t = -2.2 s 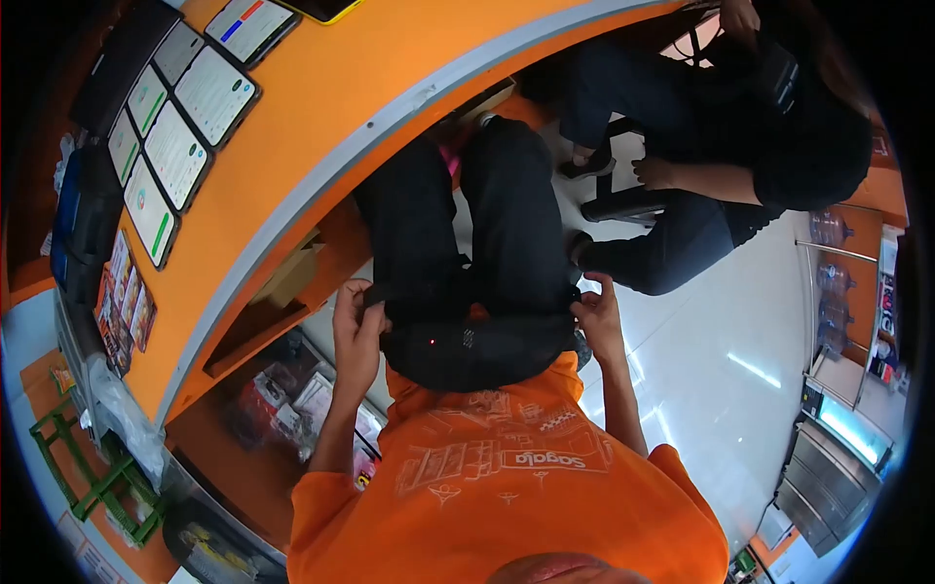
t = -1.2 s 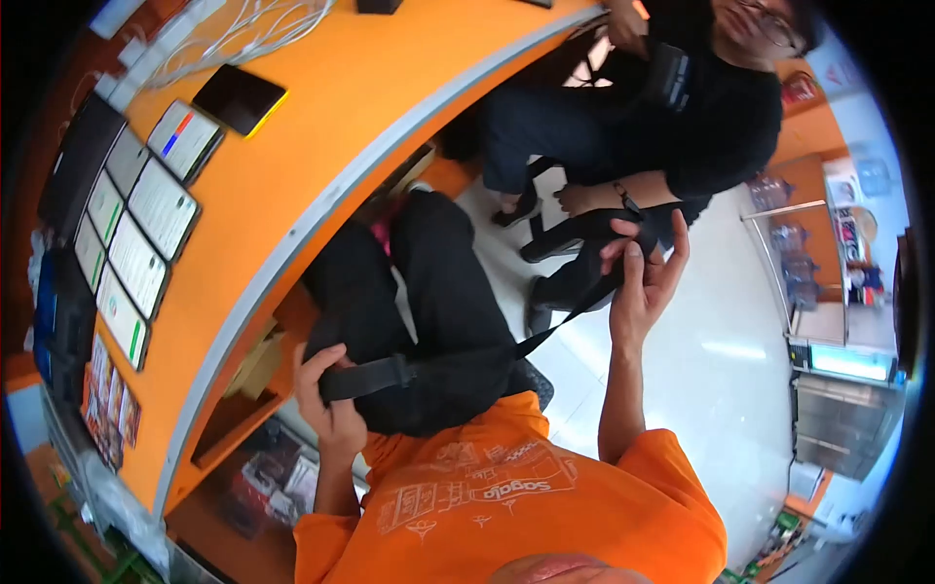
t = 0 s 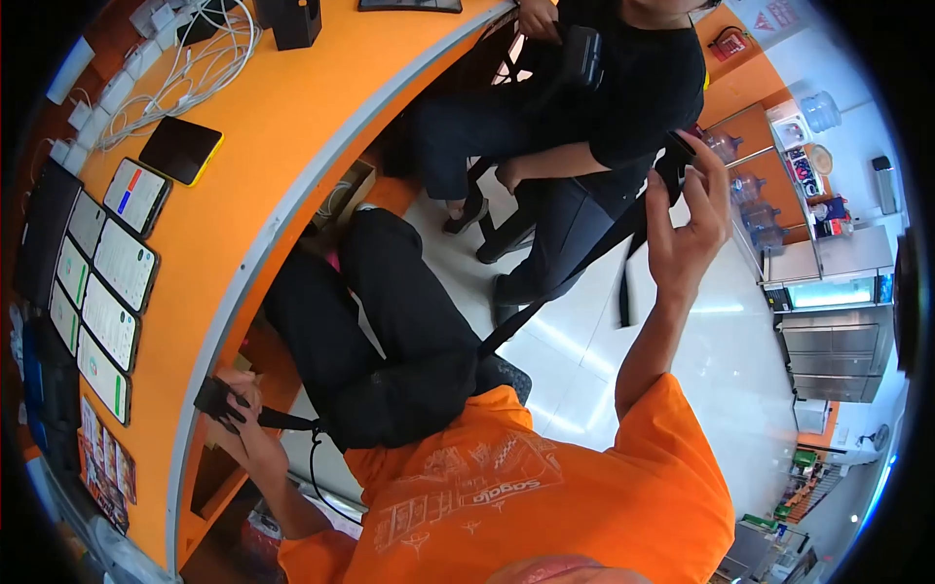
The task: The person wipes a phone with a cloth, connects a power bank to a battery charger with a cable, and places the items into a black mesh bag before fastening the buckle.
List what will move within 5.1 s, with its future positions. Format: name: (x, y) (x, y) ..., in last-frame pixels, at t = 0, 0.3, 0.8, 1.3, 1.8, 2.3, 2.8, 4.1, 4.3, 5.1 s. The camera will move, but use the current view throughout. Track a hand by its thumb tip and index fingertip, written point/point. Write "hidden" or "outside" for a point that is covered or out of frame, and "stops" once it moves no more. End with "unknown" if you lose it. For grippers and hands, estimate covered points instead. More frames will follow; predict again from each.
black mesh waist bag: (400, 400) (398, 396) (392, 391) (393, 383) (387, 382) (378, 374) (359, 365) (434, 416) (421, 417) (364, 404)
left hand: (228, 388)/(241, 377) (239, 369)/(252, 359) (241, 359)/(257, 344) (241, 348)/(253, 325) (239, 345)/(249, 322) (190, 365)/(214, 348) (123, 519)/(142, 517) (191, 365)/(200, 334) (245, 331)/(253, 302) (313, 356)/(285, 280)
right hand: (653, 169)/(658, 157) (639, 169)/(635, 133) (650, 135)/(613, 127) (640, 151)/(642, 134) (660, 158)/(655, 154) (671, 169)/(682, 144) (805, 255)/(807, 232) (768, 183)/(731, 209) (765, 190)/(716, 203) (332, 354)/(328, 312)

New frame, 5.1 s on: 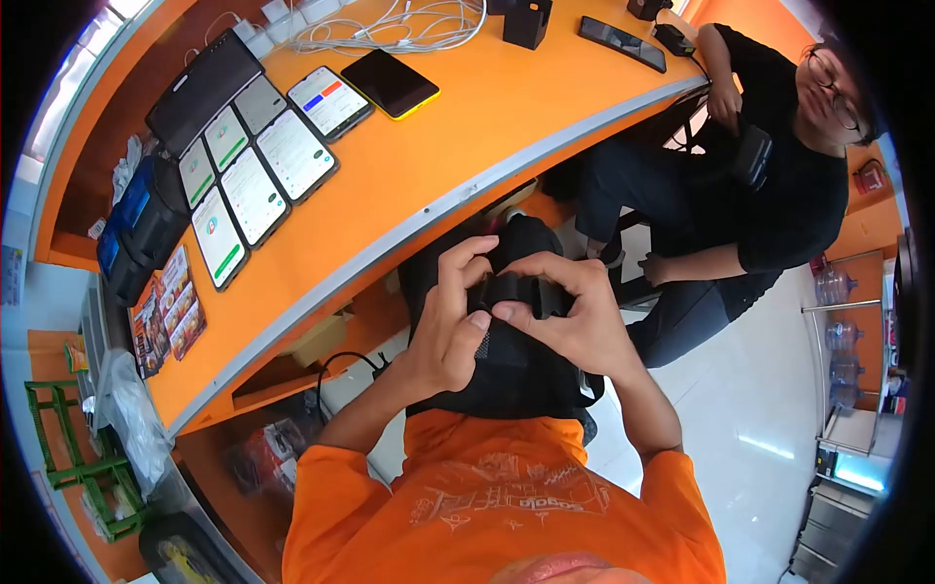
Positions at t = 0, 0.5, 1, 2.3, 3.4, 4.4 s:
black mesh waist bag: (504, 372) (501, 369) (490, 371) (489, 370) (498, 362) (509, 352)
left hand: (483, 313)/(483, 239) (454, 303)/(477, 216) (416, 286)/(454, 200) (445, 353)/(446, 323) unknown
right hand: (498, 319)/(508, 283) (501, 313)/(508, 272) (476, 309)/(496, 271) (528, 295)/(533, 267) (536, 314)/(543, 279) (531, 332)/(541, 290)

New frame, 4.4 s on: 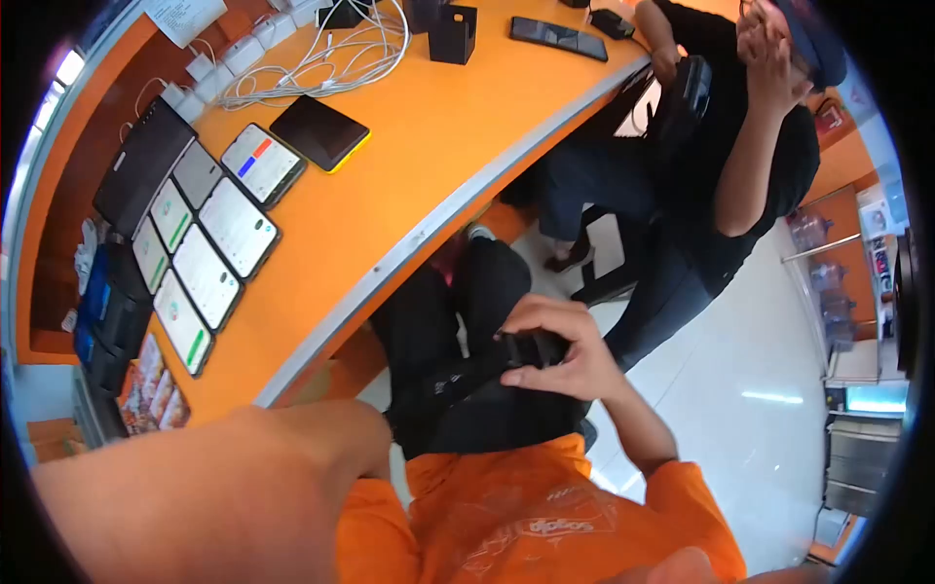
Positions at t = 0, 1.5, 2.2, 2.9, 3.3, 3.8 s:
black mesh waist bag: (485, 409) (494, 450) (508, 458) (524, 458) (511, 453) (503, 536)
right hand: (504, 384)/(507, 339) (501, 412)/(502, 369) (506, 429)/(501, 387) (509, 425)/(504, 377) (553, 374)/(556, 366) (625, 476)/(612, 464)

